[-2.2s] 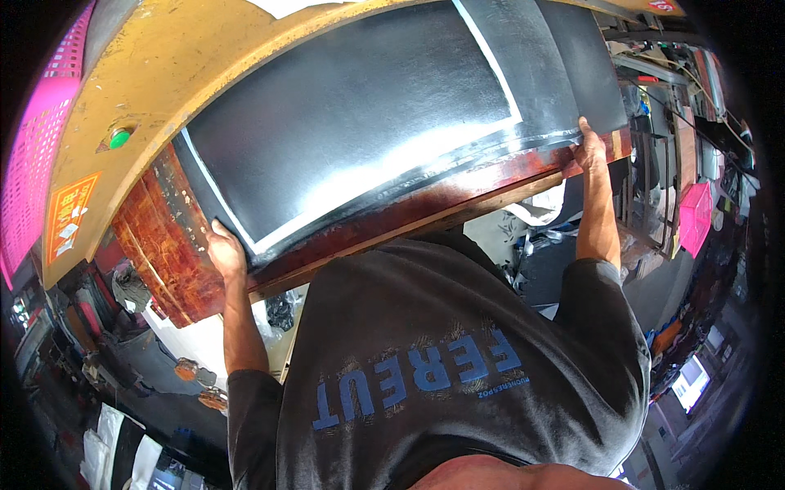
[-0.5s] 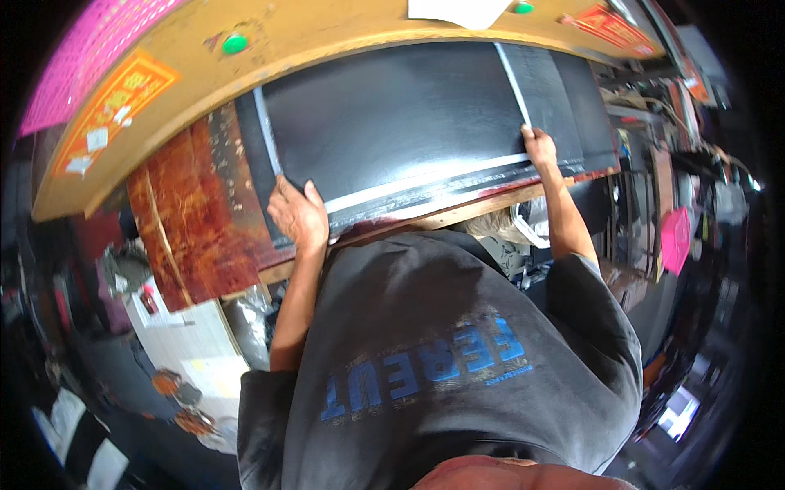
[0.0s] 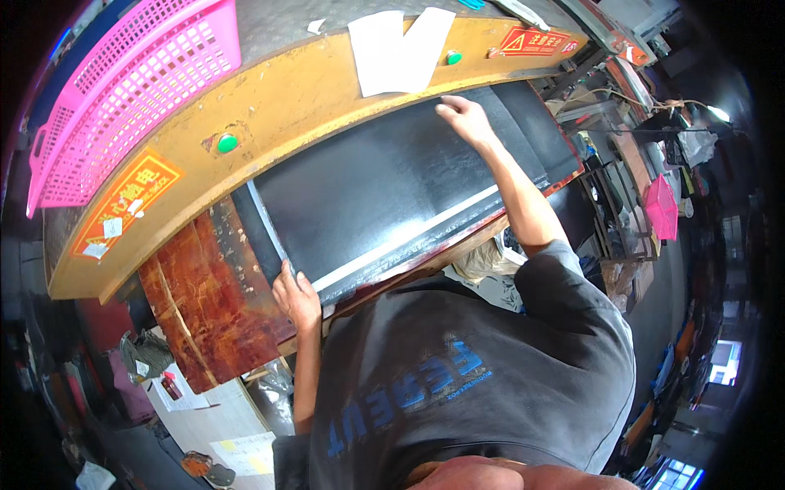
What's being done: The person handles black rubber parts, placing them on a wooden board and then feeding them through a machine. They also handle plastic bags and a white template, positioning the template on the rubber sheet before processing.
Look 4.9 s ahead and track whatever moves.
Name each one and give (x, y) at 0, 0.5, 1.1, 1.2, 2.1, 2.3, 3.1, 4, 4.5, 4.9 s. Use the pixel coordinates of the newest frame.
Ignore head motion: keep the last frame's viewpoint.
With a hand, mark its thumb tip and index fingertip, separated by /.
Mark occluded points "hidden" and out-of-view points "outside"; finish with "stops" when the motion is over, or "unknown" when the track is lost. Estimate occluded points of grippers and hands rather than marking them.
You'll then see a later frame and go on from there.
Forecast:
red-brown wooden board: (362, 227) (362, 227) (362, 227) (362, 227) (362, 227) (362, 227) (362, 227) (362, 227) (349, 250) (341, 220)
black rubber sheet with white border: (374, 190) (373, 189) (373, 189) (373, 189) (373, 189) (373, 189) (373, 189) (373, 189) (373, 197) (360, 173)
white sole-shaped cutting template: (521, 12) outside (555, 21) (561, 30) (305, 218) (307, 217) (305, 216) stops
left hand: (301, 274)/(284, 260) (290, 289)/(283, 273) (292, 289)/(286, 274) (292, 288)/(287, 273) (298, 299)/(297, 290) (298, 298)/(298, 290) (297, 299)/(298, 294) (301, 308)/(303, 302) (300, 308)/(301, 301) (275, 269)/(275, 262)
right hand: (442, 111)/(447, 102) (506, 9)/(518, 3) (539, 10)/(546, 5) (549, 14)/(555, 11) (299, 226)/(308, 188) (301, 224)/(307, 182) (298, 225)/(307, 192) (245, 152)/(262, 159) (315, 151)/(320, 159) (361, 172)/(359, 180)

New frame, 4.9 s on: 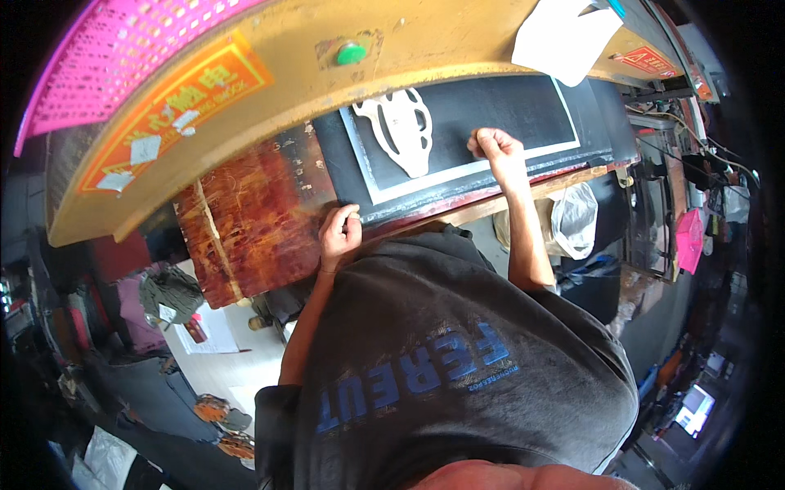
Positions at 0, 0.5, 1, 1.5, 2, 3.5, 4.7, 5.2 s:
red-brown wooden board: (411, 165) (420, 131) (409, 129) (403, 127) (447, 144) (527, 125) stops
black rubber sheet with white border: (464, 129) (422, 104) (420, 99) (419, 93) (464, 109) (527, 98) (514, 104) (514, 104)
left hand: (354, 214)/(356, 207) (346, 147)/(342, 147) (344, 145)/(338, 147) (346, 141)/(338, 146) (354, 183)/(348, 186) (547, 161)/(541, 148) stops
right hand: (479, 132)/(471, 139) (561, 84)/(547, 85) (563, 81)/(553, 76) (481, 103)/(488, 113) (488, 141)/(494, 148) (667, 108)/(664, 108) (670, 92)/(668, 91) (673, 92)/(670, 91)

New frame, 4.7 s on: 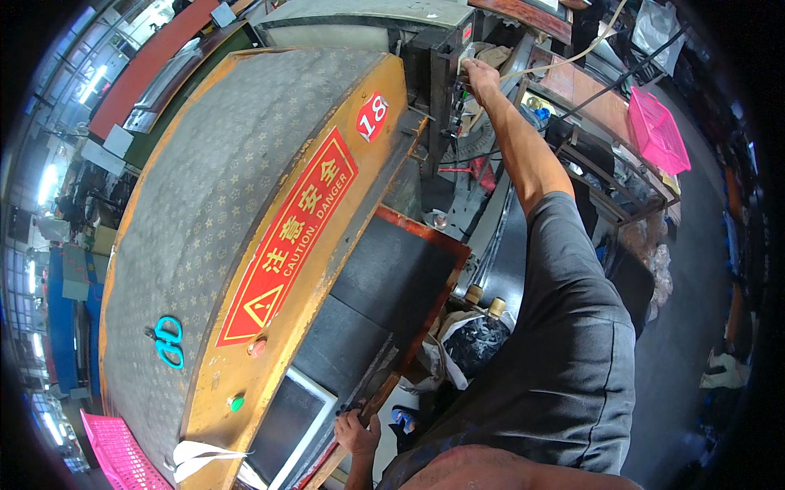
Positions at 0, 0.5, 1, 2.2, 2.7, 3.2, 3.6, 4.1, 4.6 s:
red-brown wooden board: (331, 398) (331, 398) (331, 398) (331, 406) (300, 458) (285, 472) (277, 441) (271, 441) (279, 439)
black rubber sheet with white border: (288, 431) (288, 431) (288, 431) (282, 434) (272, 460) (263, 474) (259, 440) stops
left hand: (374, 416)/(358, 411) (373, 415)/(357, 411) (375, 414)/(358, 412) (387, 407)/(368, 402) (334, 465)/(326, 462) (323, 465)/(315, 462) (294, 445)/(283, 439) (289, 449)/(274, 441) (291, 450)/(278, 444)
right hand: (463, 60)/(461, 61) (463, 59)/(461, 59) (462, 61)/(461, 56) (449, 186)/(442, 184) (342, 433)/(339, 426) (297, 480)/(294, 474) outside/(257, 485) (274, 442)/(276, 435) (286, 436)/(289, 429)

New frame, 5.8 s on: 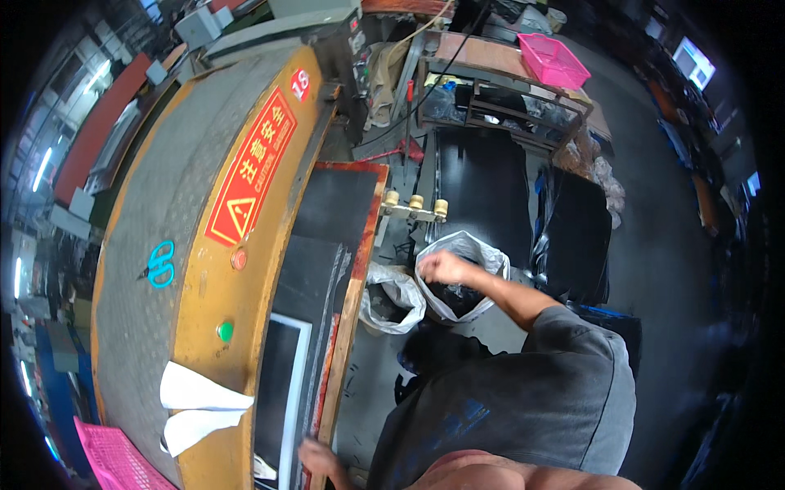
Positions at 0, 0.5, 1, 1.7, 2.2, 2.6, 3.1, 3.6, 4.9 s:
red-brown wooden board: (316, 361) (314, 336) (312, 331) (312, 331) (312, 331) (305, 337) (307, 422) (304, 439) (353, 457)
black rubber sheet with white border: (280, 404) (281, 389) (284, 388) (284, 388) (284, 388) (277, 391) (279, 419) (278, 431) (335, 430)
white sole-shaped cutting template: (264, 468) (264, 468) (264, 468) (264, 468) (264, 468) (264, 468) (264, 468) (264, 468) outside
left hand: (307, 439)/(311, 443) (333, 334)/(333, 341) (335, 344)/(335, 353) (336, 347)/(336, 353) (337, 346)/(338, 354) (335, 334)/(337, 341) (327, 410)/(323, 409) (311, 453)/(313, 458) outside
right hand: (423, 269)/(419, 272) (377, 90)/(376, 95) (366, 49)/(364, 53) (359, 48)/(360, 50) (361, 55)/(361, 64) (366, 166)/(363, 171) (343, 343)/(343, 344) (326, 449)/(326, 445) outside/(313, 481)

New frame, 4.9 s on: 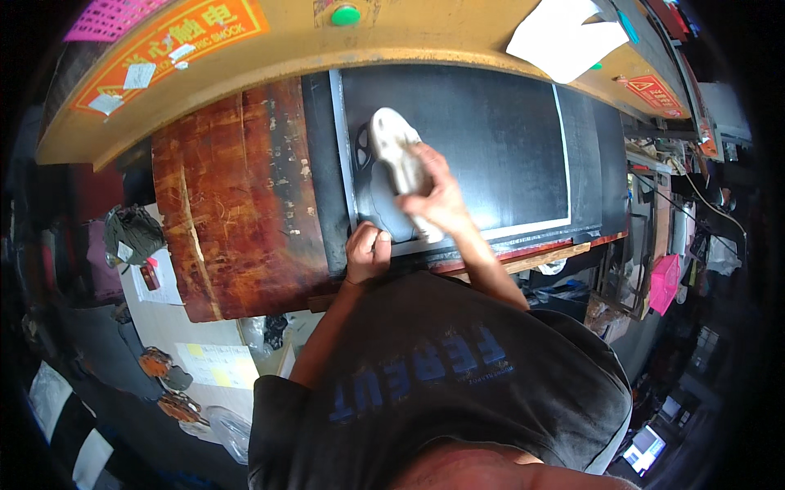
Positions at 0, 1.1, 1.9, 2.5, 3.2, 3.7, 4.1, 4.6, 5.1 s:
red-brown wooden board: (392, 184) (392, 184) (419, 155) (459, 106) (469, 102) (459, 106) (474, 101) (523, 108) (532, 107)
black rubber sheet with white border: (456, 153) (456, 153) (463, 129) (424, 72) (447, 72) (462, 73) (473, 74) (514, 81) (492, 79)
white sole-shaped cutting template: (405, 171) (483, 157) (449, 110) hidden hidden hidden hidden hidden hidden
left hand: (385, 232)/(381, 239) (382, 191)/(371, 197) (363, 199)/(362, 193) (393, 109)/(382, 114) (383, 100)/(369, 105) (380, 103)/(367, 108) (449, 107)/(441, 106) (529, 132)/(528, 115) (510, 131)/(509, 113)
right hand: (402, 199)/(408, 147) (490, 160)/(479, 131) (441, 125)/(455, 101) (568, 95)/(578, 94) (501, 102)/(502, 110) (496, 101)/(500, 108) (491, 103)/(493, 110) (654, 152)/(650, 149) (677, 141)/(674, 139)

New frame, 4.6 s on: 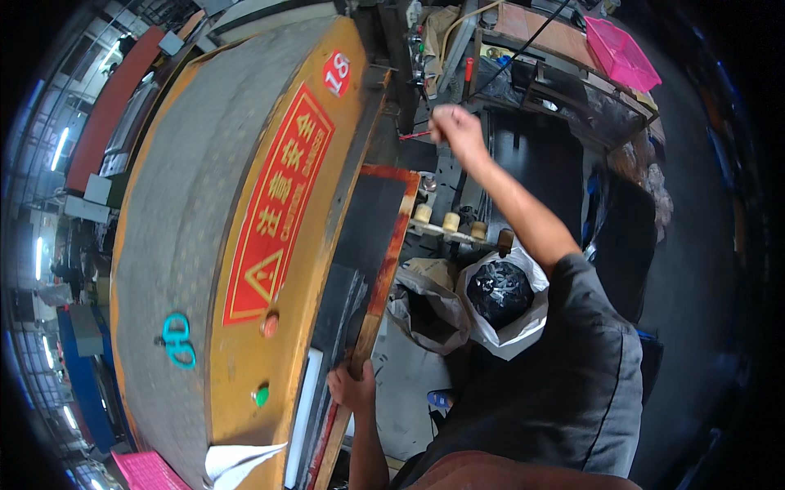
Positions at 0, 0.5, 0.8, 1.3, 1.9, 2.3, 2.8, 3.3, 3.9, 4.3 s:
red-brown wooden board: (337, 374) (339, 357) (339, 357) (335, 359) (333, 364) (333, 376) (322, 410) (323, 415) (323, 421) (337, 414)
black rubber sheet with white border: (303, 416) (304, 408) (304, 408) hidden hidden hidden hidden hidden (298, 424) (313, 429)
left hand: (368, 361)/(347, 362) (365, 370)/(344, 374) (362, 371)/(340, 377) (354, 370)/(333, 375) (357, 366)/(338, 367) (370, 352)/(346, 354) (343, 414)/(324, 413) (341, 410)/(322, 411) (344, 411)/(325, 413) (375, 396)/(356, 392)
right hand: (434, 113)/(429, 119) (421, 16)/(419, 21) (419, 17)/(415, 19) (418, 16)/(413, 20) (428, 37)/(423, 44) (360, 330)/(351, 327) (286, 372)/(288, 371) (324, 378)/(330, 372) (336, 393)/(335, 387) (358, 404)/(350, 398)

